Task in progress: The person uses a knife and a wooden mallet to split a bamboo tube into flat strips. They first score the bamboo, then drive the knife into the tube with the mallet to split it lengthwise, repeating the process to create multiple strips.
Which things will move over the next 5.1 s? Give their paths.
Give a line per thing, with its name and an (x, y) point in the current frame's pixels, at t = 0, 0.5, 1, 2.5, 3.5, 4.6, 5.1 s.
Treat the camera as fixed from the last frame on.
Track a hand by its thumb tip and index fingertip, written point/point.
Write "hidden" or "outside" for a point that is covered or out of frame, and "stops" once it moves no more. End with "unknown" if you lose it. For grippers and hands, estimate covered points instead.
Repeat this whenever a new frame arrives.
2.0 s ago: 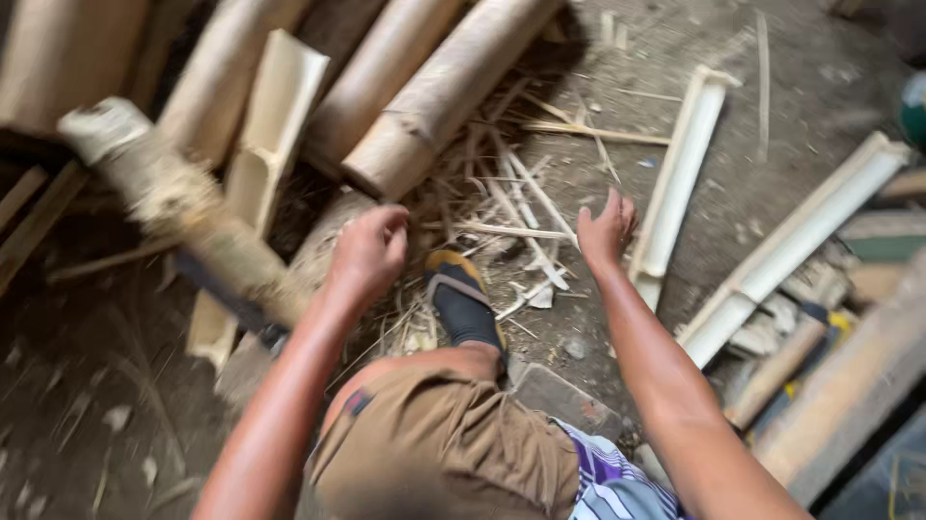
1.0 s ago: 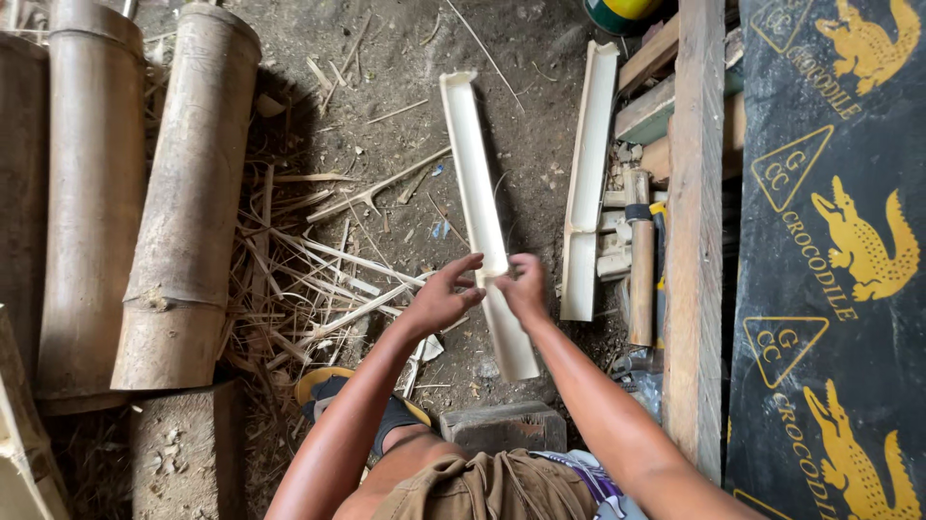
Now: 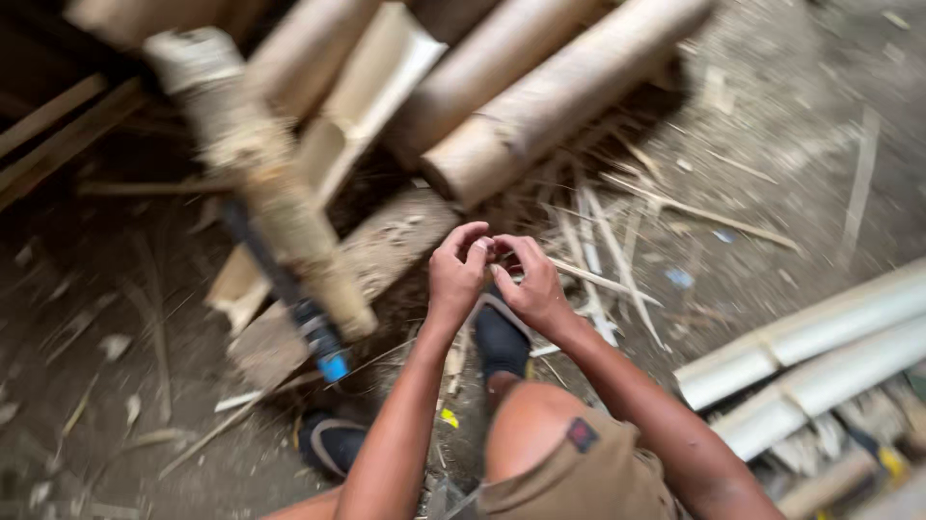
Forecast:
long knife with black and blue handle: (282, 286) (61, 407) (112, 315) (69, 255) hidden (338, 97) hidden
frayed wooden club mallet: (263, 181) (40, 314) (196, 221) (468, 210) (468, 210) (523, 184) outside
curved half bamboo tube: (336, 144) (336, 144) (336, 144) outside outside (252, 263) outside
left hand: (477, 245)/(481, 229) (245, 372)/(203, 394) (294, 326)/(260, 344) (122, 195)/(34, 216) outside (371, 213)/(350, 223) outside
right hand: (491, 271)/(489, 244) (177, 334)/(190, 256) (329, 287)/(345, 211) (315, 260)/(314, 228) outside (498, 237)/(537, 212) (230, 262)/(173, 119)

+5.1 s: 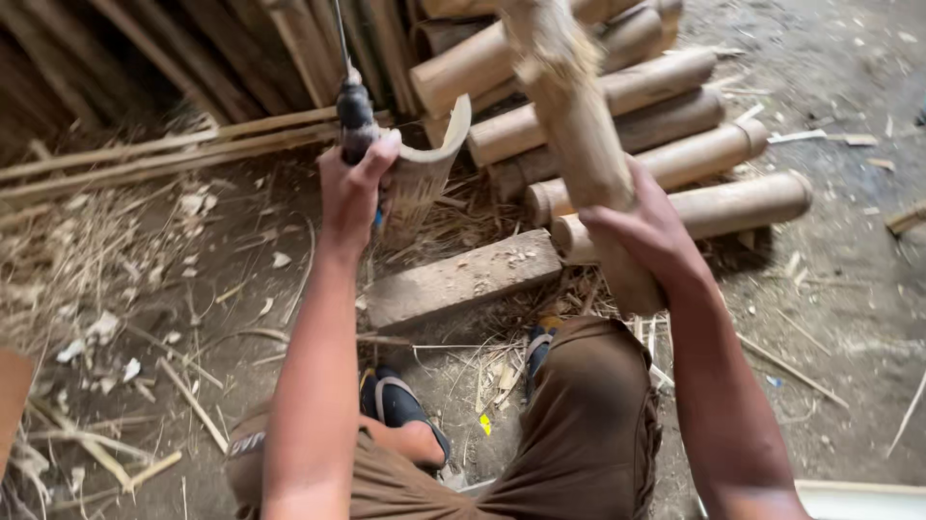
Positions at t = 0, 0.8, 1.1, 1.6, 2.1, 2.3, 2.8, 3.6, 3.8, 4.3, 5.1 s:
long knife with black and blue handle: (352, 90) (202, 83) (183, 158) (359, 222) (369, 223) (368, 220) (333, 206) (333, 181) (337, 179) (342, 177) (329, 149)
frayed wooden club mallet: (582, 137) (356, 77) (417, 61) (423, 70) (425, 76) (422, 77) (431, 52) (362, 96) (355, 93) (356, 90) (293, 50)
curved half bamboo tube: (420, 173) (338, 194) (344, 175) (345, 167) (340, 164) (343, 165) (281, 174) (281, 174) (281, 174) (281, 174) (319, 126)
left hand: (396, 150)/(394, 164) (254, 125)/(270, 145) (274, 247)/(270, 240) (400, 335)/(399, 324) (408, 341)/(409, 334) (405, 338)/(406, 331) (388, 300)/(392, 299) (394, 271)/(390, 275) (400, 266)/(397, 271) (407, 263)/(403, 270) (362, 227)/(350, 220)
right hand: (584, 220)/(603, 163) (345, 123)/(402, 81) (379, 66)/(442, 65) (385, 63)/(451, 72) (390, 55)/(448, 65) (394, 53)/(433, 63) (427, 115)/outside (412, 168)/(439, 42) (409, 171)/(434, 43) (408, 170)/(435, 42) (430, 154)/(411, 1)

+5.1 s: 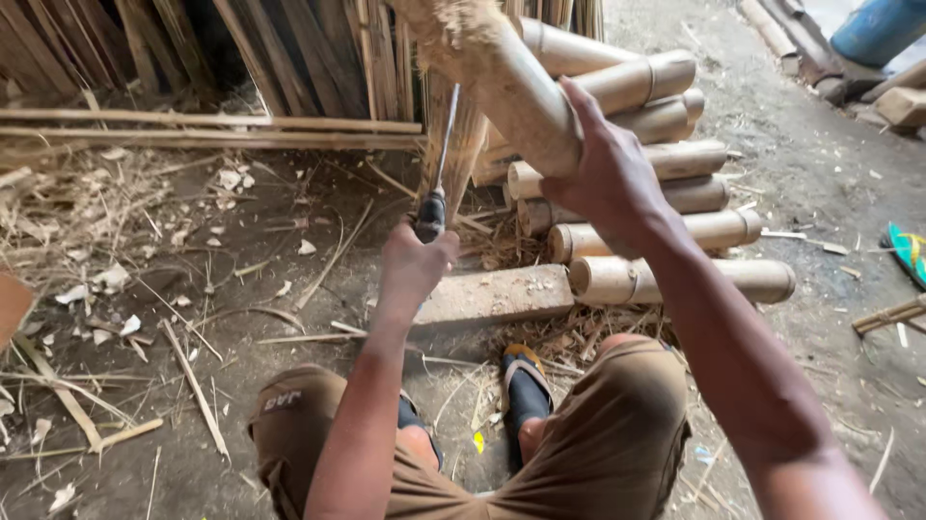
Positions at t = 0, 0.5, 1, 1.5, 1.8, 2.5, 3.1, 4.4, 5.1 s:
long knife with black and blue handle: (441, 166) (434, 191) (431, 199) (426, 193) (475, 245) (464, 278) (454, 317) (477, 327) (493, 320)
frayed wooden club mallet: (499, 79) (463, 112) (615, 87) (478, 127) (661, 137) (484, 190) (484, 277) (556, 315) (556, 315)
curved half bamboo tube: (454, 144) (464, 162) (461, 148) (450, 179) (516, 175) (520, 166) (508, 183) (472, 177) (464, 182)
left hand: (450, 238)/(436, 231) (434, 259)/(432, 270) (423, 266)/(415, 275) (434, 275)/(428, 284) (466, 298)/(457, 305) (457, 314)/(446, 321) (452, 344)/(443, 349) (505, 203)/(461, 172) (498, 197)/(460, 183)
right hand: (544, 186)/(572, 70) (521, 226)/(538, 151) (545, 116)/(580, 56) (501, 232)/(521, 143) (611, 123)/(670, 39) (523, 273)/(539, 229) (527, 342)/(535, 298) (479, 369)/(486, 369) (515, 360)/(521, 351)

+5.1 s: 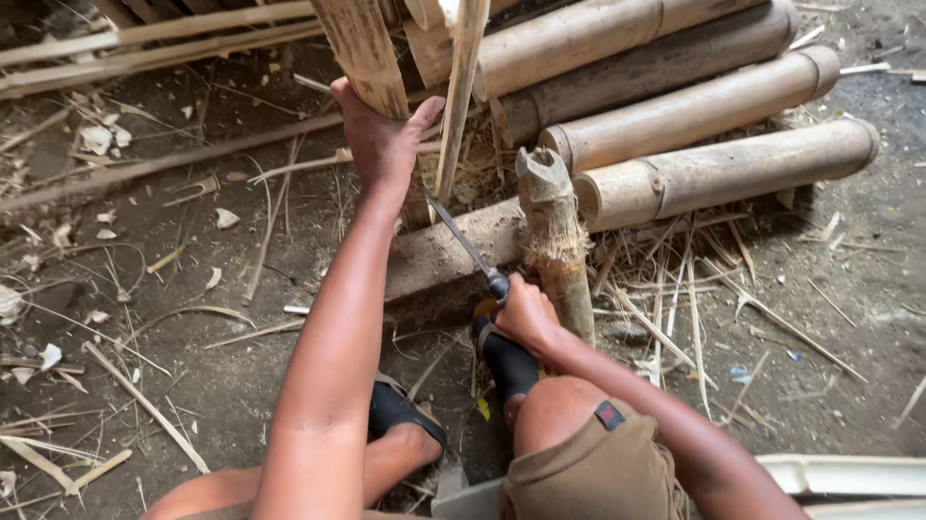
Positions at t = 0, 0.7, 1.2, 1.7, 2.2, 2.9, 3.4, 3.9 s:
long knife with black and blue handle: (470, 253) (503, 274) (490, 227) (490, 227) (490, 227) (490, 227) (490, 227) hidden
curved half bamboo tube: (373, 87) (349, 107) (400, 114) (341, 153) (314, 95) (505, 10) (877, 338) (738, 458)
narrow split bamboo strip: (460, 94) (460, 94) (481, 92) (510, 100) (503, 91) (564, 13) (899, 361) (755, 480)
left hand: (444, 90)/(371, 71) (420, 111)/(342, 96) (455, 159)/(392, 134) (415, 190)/(384, 173) (399, 188)/(358, 144) (554, 93)/outside (855, 382)/(896, 296) (775, 483)/(755, 442)
right hand: (506, 307)/(512, 290) (515, 345)/(528, 320) (433, 184)/(489, 88) (464, 164)/(486, 111) (467, 169)/(470, 91) (485, 215)/(504, 102) (760, 337)/(824, 355) (749, 464)/(736, 473)

